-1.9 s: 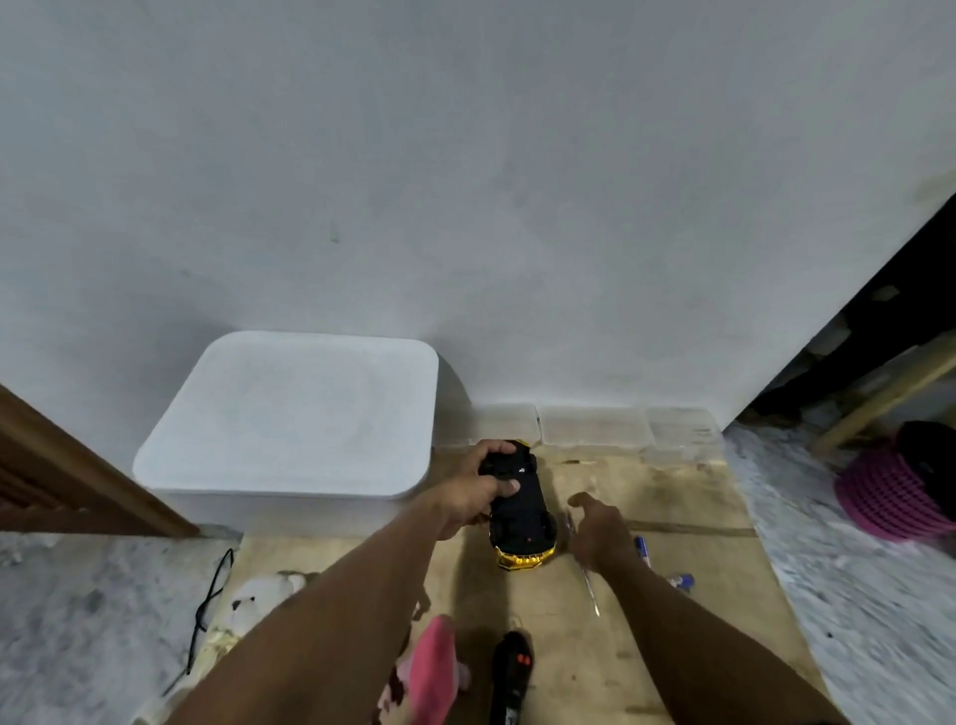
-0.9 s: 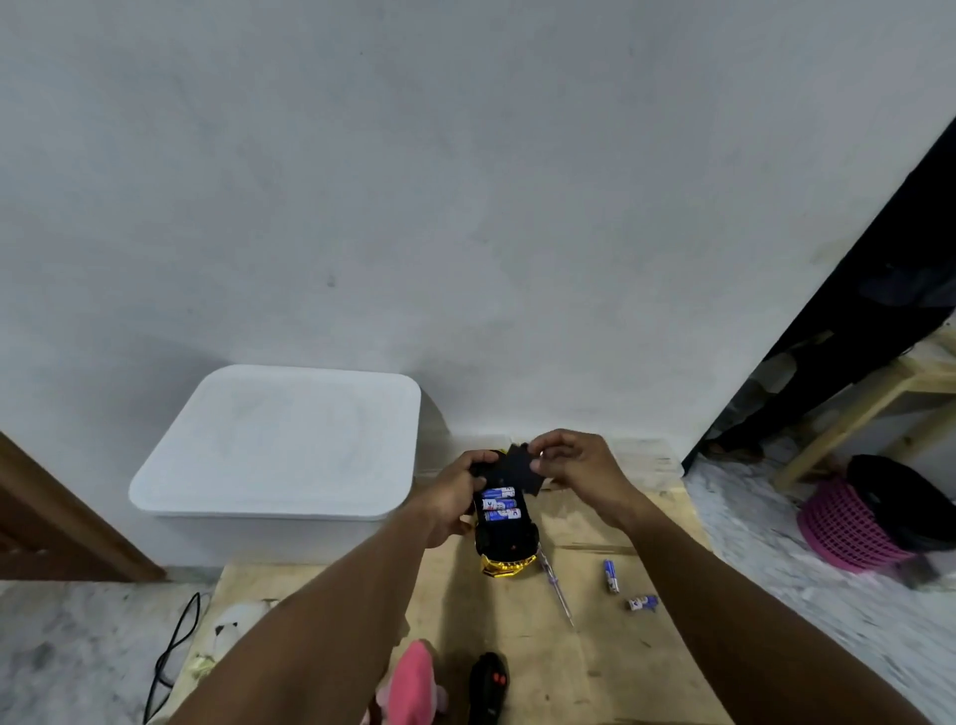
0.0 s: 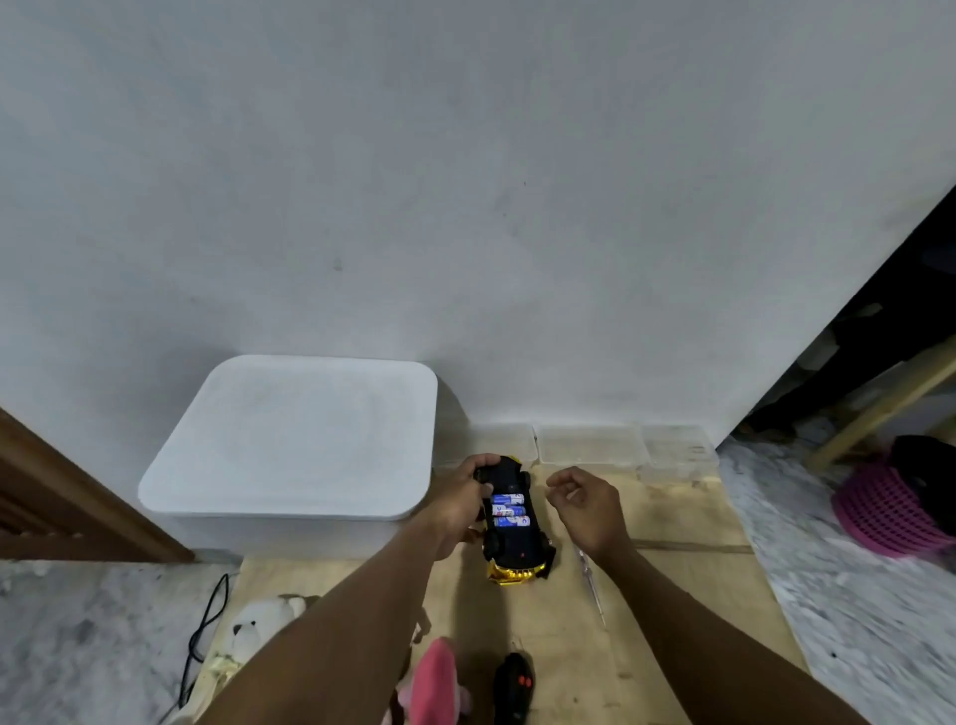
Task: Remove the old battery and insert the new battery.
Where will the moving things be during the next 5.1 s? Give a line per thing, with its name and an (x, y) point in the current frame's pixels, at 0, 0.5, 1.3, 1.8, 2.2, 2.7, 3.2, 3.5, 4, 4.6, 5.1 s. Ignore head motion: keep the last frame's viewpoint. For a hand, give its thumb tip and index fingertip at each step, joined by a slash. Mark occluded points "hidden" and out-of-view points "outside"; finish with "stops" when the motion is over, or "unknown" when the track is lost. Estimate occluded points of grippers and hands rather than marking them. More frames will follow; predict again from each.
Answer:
black and gold toy car: (512, 522) (534, 478) (533, 487) (542, 499) (534, 488) (529, 468) (521, 460) (521, 460) (527, 481) (513, 564) (503, 580)
bunch of blue and white batteries: (509, 510) (535, 472) (534, 481) (537, 487) (535, 482) (530, 470) (526, 462) (535, 456) (605, 469) hidden hidden
left hand: (480, 488)/(502, 464) (516, 455)/(525, 426) (503, 446)/(529, 427) (506, 440)/(541, 428) (500, 436)/(529, 425) (499, 441)/(510, 412) (499, 435)/(498, 401) (501, 436)/(502, 402) (495, 457)/(509, 421) (487, 535)/(502, 500) (489, 551)/(500, 507)
right hand: (552, 494)/(548, 488) (539, 452)/(544, 452) (562, 468)/(535, 467) (551, 483)/(523, 475) (564, 430)/(569, 422) (542, 457)/(560, 466) (533, 450)/(541, 459) (524, 448)/(548, 448) (596, 440)/(579, 433) (557, 545)/(566, 557) (559, 547)/(565, 554)

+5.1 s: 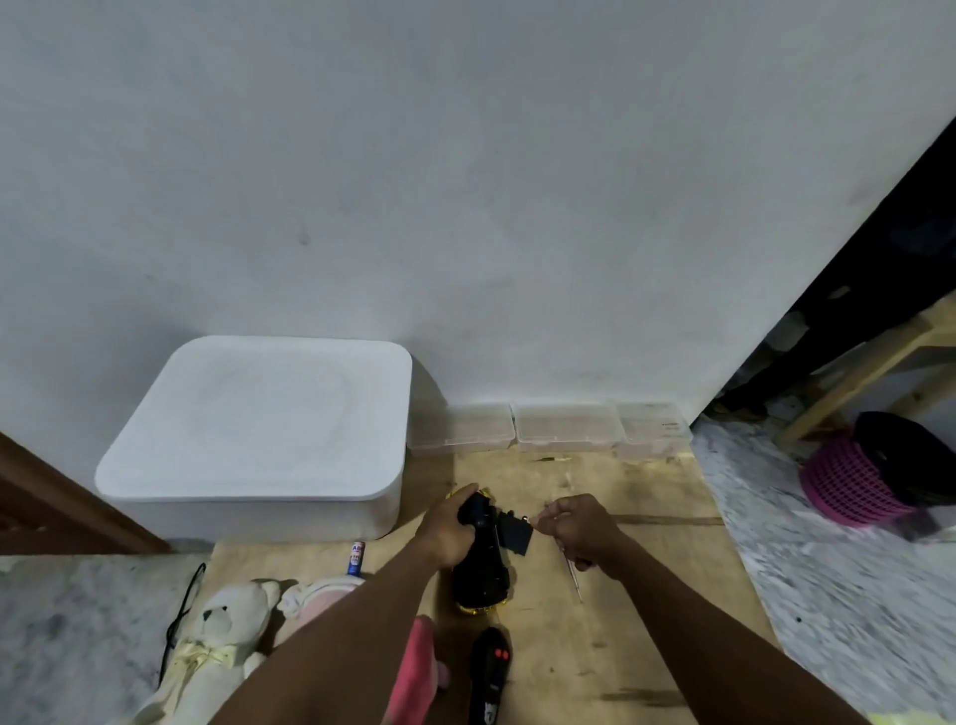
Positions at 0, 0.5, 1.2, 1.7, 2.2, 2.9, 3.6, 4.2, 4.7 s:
black and gold toy car: (481, 558) (471, 568) (458, 504) stops
small clear plastic box with lid: (654, 428) (654, 428) (654, 428) (662, 419) (668, 413) (664, 396) (660, 431) (651, 433) (651, 434)
left hand: (466, 529)/(478, 486) (492, 504)/(499, 464) (647, 444)/(652, 407) (631, 447)/(644, 407) (652, 409)/(649, 394) (647, 396)/(650, 392) (641, 442)/(645, 417) (646, 452)/(645, 426) (506, 471)/(503, 454)
right hand: (535, 523)/(541, 530) (545, 510)/(553, 520) (654, 449)/(666, 402) (662, 471)/(672, 445) (675, 415)/(690, 403) (641, 431)/(636, 432) (668, 457)/(666, 436) (655, 467)/(662, 440) (637, 496)/(637, 474)

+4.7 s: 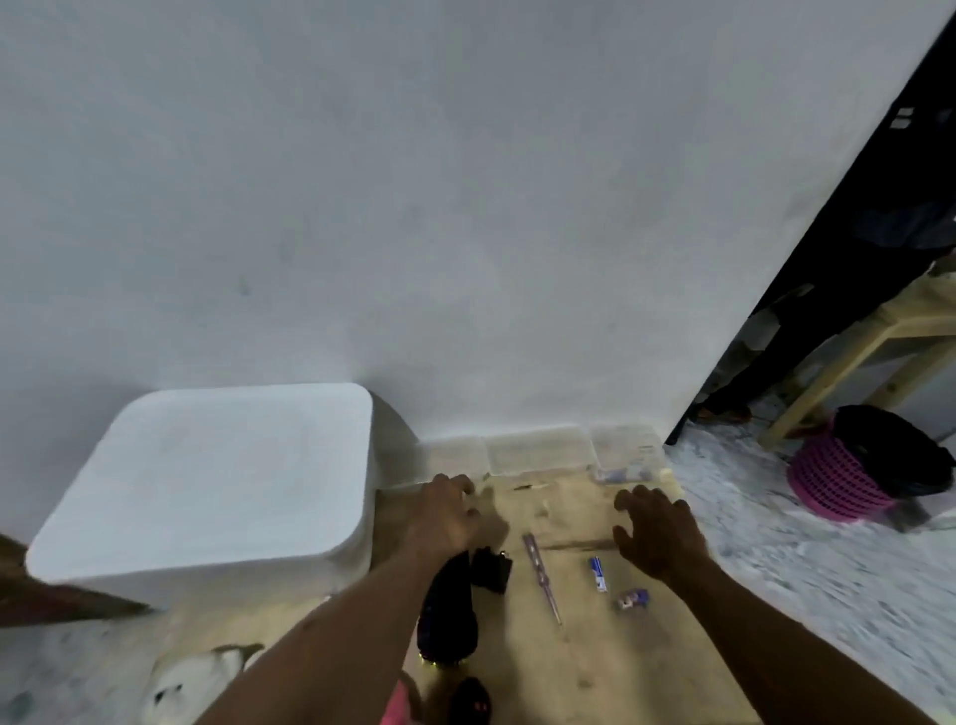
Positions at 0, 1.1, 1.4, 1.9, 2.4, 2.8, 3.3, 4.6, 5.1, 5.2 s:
black and gold toy car: (448, 610) (450, 577) (460, 570) (455, 511) (296, 466) (285, 464) (343, 470) (467, 455) stops
blue and white AA battery: (597, 574) hidden hidden (570, 574) (531, 553) (500, 537) (462, 518) (467, 427) stops
left hand: (476, 508)/(474, 490) (432, 555)/(432, 547) (442, 543)/(443, 528) (440, 476)/(440, 461) (280, 437)/(285, 423) (270, 435)/(275, 421) (333, 437)/(338, 425) (447, 432)/(455, 417) (457, 444)/(451, 407) (456, 444)/(441, 396)
right hand: (612, 522)/(612, 498) (660, 557)/(664, 571) (610, 606)/(631, 601) (545, 558)/(553, 568) (314, 630)/(359, 628) (313, 607)/(346, 599) (449, 521)/(454, 502) (481, 424)/(495, 416) (490, 419)/(504, 428) (517, 408)/(524, 439)

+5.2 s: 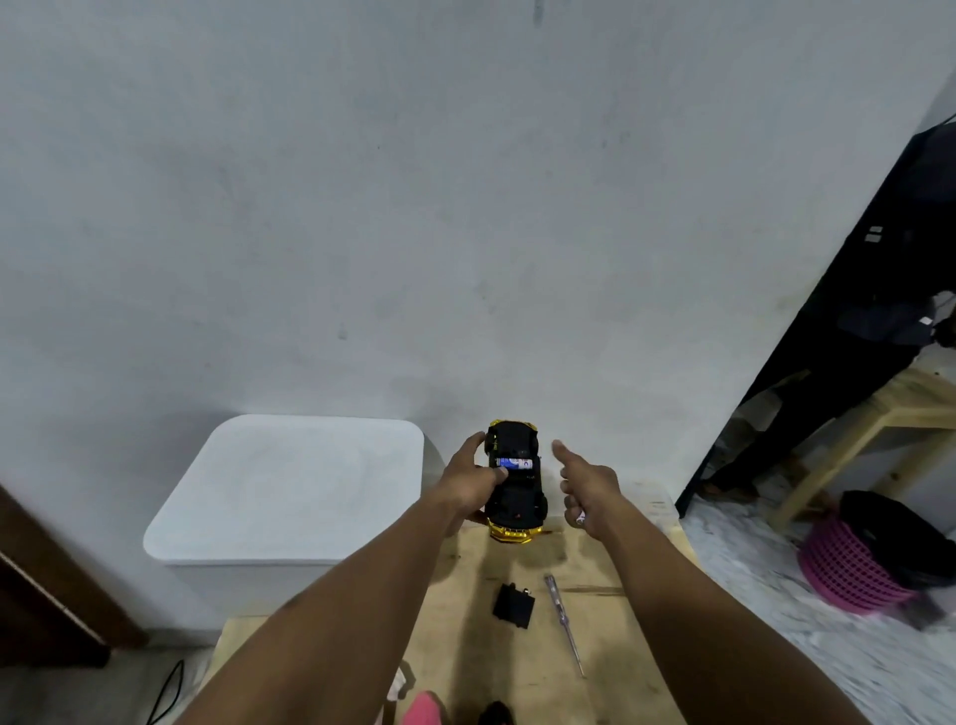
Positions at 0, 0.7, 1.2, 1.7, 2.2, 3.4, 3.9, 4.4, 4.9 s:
black and gold toy car: (514, 481) (519, 496) (512, 497) (517, 505) (512, 501) (505, 479) (512, 485) (503, 487) (496, 479)
blue and white AA battery: (514, 463) (522, 476) (513, 479) hidden hidden (503, 458) (507, 462) (495, 465) (491, 458)
blue and white AA battery: hidden (581, 473) (554, 475) (523, 471) (510, 475) (506, 467) (510, 471) (498, 472) (494, 465)
blue and white AA battery: hidden hidden hidden (542, 467) (540, 470) hidden (533, 460) (535, 456) (500, 473)
left hand: (502, 474)/(489, 434) (504, 479)/(492, 448) (498, 481)/(486, 454) (514, 476)/(499, 465) (505, 471)/(494, 458) (492, 468)/(484, 445) (491, 477)/(505, 452) (482, 479)/(497, 452) (479, 477)/(489, 446)
right hand: (553, 449)/(557, 477) (580, 463)/(555, 471) (539, 470)/(549, 461) (523, 492)/(522, 458) (508, 480)/(499, 465) (525, 466)/(527, 454) (527, 446)/(540, 439) (511, 466)/(506, 437) (511, 466)/(515, 446)

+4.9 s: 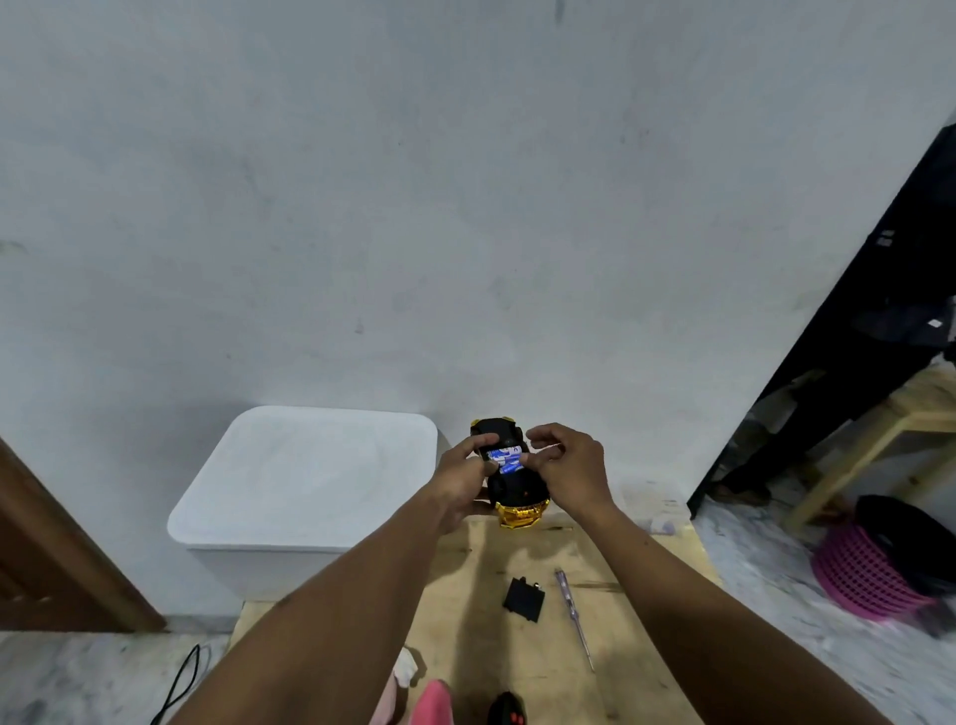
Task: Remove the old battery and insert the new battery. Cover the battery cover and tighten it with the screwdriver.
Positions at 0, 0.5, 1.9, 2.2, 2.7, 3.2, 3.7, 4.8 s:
black and gold toy car: (509, 472) (511, 472) (501, 511) (503, 510) (499, 517) (513, 505) (508, 484) (501, 466)
black battery cover: (524, 599) (524, 599) (531, 559) (540, 470) (537, 501) (523, 496) (509, 464) (502, 451)
blue and white AA battery: (505, 451) (506, 451) (500, 494) (502, 491) (499, 499) (499, 489) hidden hidden
blue and white AA battery: (508, 459) (508, 460) (502, 502) (504, 501) (502, 509) (499, 497) hidden hidden
blue and white AA battery: (514, 466) (512, 469) (505, 511) (507, 510) (505, 520) hidden hidden hidden
left hand: (492, 471)/(503, 440) (494, 477)/(502, 442) (482, 512)/(486, 465) (488, 513)/(492, 462) (484, 521)/(492, 468) (486, 515)/(505, 461) (482, 493)/(500, 440) (490, 437)/(494, 426)
right hand: (525, 460)/(529, 440) (524, 461)/(529, 455) (542, 561)/(538, 554) (555, 474)/(553, 465) (548, 499)/(546, 490) (529, 482)/(521, 480) (513, 456)/(504, 450) (506, 440)/(517, 426)

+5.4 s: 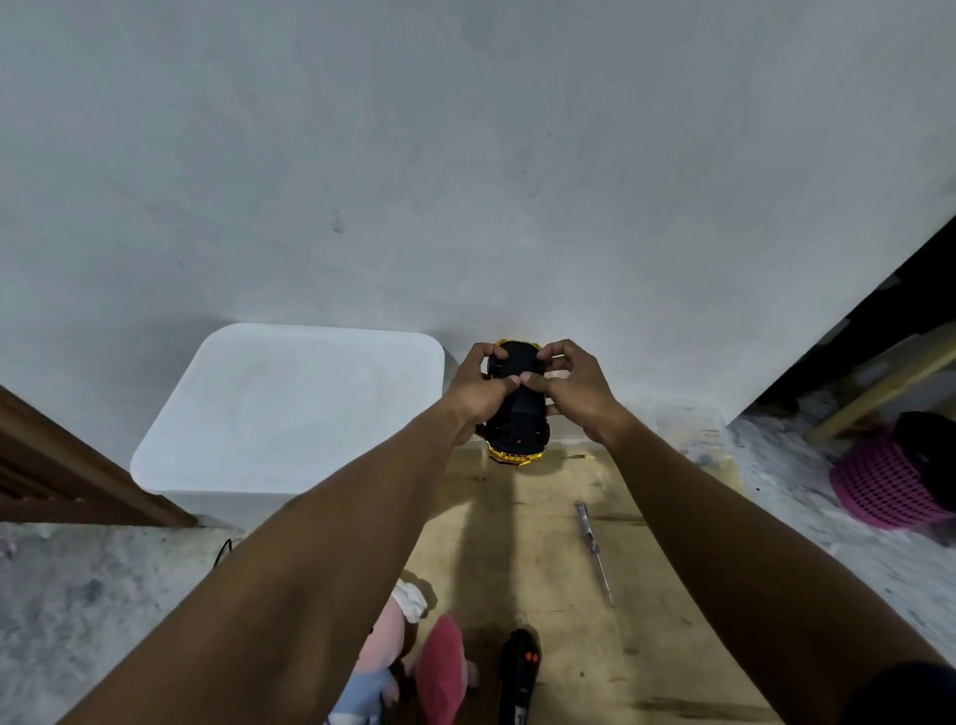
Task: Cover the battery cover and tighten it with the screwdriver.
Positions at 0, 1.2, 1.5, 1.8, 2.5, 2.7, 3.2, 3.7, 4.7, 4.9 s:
black and gold toy car: (517, 402) (524, 414) (532, 422) (537, 432) (536, 440) (534, 440) (537, 446) (535, 447) (526, 434) (523, 436)
black battery cover: (518, 395) (528, 411) (537, 418) (542, 427) (542, 435) (539, 435) (541, 442) (539, 442) (531, 429) (529, 431)
left hand: (518, 376)/(508, 358) (519, 391)/(530, 373) (527, 396)/(545, 376) (530, 401)/(548, 381) (527, 418)/(545, 391) (525, 420)/(544, 392) (529, 420)/(546, 395) (528, 422)/(545, 397) (517, 411)/(535, 383) (518, 412)/(536, 385)
right hand: (525, 375)/(539, 361) (568, 445)/(564, 438) (583, 384)/(581, 379) (569, 404)/(557, 400) (568, 416)/(558, 401) (573, 409)/(561, 399) (566, 418)/(561, 401) (564, 426)/(558, 397) (547, 403)/(542, 393) (548, 406)/(537, 393)

